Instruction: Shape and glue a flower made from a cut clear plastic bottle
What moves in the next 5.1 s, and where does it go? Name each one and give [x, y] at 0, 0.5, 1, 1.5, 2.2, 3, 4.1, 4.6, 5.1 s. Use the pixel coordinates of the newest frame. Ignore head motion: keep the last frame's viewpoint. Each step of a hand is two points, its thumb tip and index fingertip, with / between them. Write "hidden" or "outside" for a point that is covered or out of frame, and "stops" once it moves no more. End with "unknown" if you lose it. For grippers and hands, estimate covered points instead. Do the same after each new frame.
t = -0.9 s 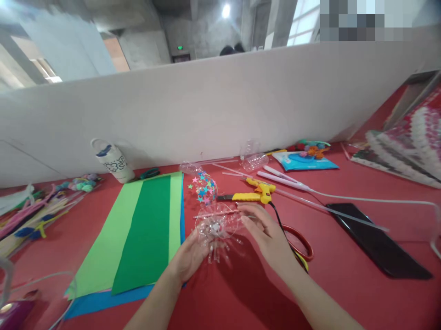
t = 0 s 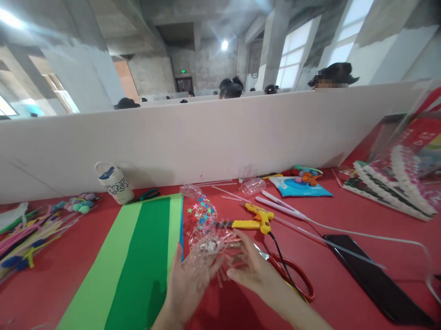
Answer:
clear plastic bottle flower: [211, 249] [197, 251] [197, 245] [202, 240] [210, 221] [206, 202] stops
clear plastic holder of colorful stars: [204, 211] [204, 211] [209, 198] [214, 187] stops
dark green paper sheet: [145, 259] [145, 259] [145, 259] [145, 259] [145, 259] [145, 259] [163, 268] [186, 285] [185, 311]
left hand: [180, 242]/[208, 238] [171, 245]/[193, 240] [173, 241]/[191, 236] [183, 233]/[197, 229] [196, 211]/[210, 210] [173, 291]/[166, 266] outside/[183, 317] [138, 304]/[137, 294] [164, 312]/[164, 309]
right hand: [229, 269]/[233, 231] [215, 224]/[219, 209] unknown

